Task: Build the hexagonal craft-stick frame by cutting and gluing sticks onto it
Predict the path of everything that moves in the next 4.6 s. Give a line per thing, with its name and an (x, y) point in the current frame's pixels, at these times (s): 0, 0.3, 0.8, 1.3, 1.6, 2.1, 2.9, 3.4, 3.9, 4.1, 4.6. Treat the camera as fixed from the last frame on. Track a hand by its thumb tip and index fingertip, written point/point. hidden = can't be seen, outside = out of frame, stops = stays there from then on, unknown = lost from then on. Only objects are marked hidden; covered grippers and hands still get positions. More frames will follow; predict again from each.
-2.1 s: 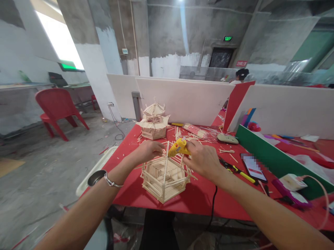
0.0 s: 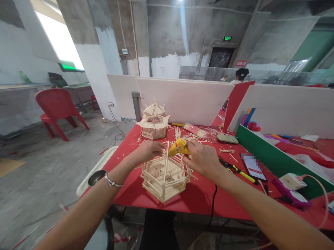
yellow hot glue gun: (180, 147) (179, 146) (179, 146) (180, 146) (180, 146) (179, 146) (179, 146) (179, 146) (180, 146) (181, 145) (182, 139)
left hand: (161, 154)/(162, 157) (161, 154)/(163, 157) (161, 154)/(162, 157) (158, 152)/(164, 152) (158, 153)/(158, 156) (161, 152)/(162, 153) (161, 152)/(161, 154) (161, 152)/(161, 154) (158, 150)/(161, 151) (148, 139)/(151, 138) (147, 140)/(148, 143)
right hand: (187, 154)/(187, 149) (187, 154)/(188, 149) (187, 154)/(188, 149) (187, 154)/(188, 149) (187, 154)/(188, 149) (187, 154)/(188, 149) (187, 154)/(188, 149) (187, 154)/(188, 149) (187, 154)/(188, 149) (187, 153)/(189, 148) (187, 147)/(188, 144)

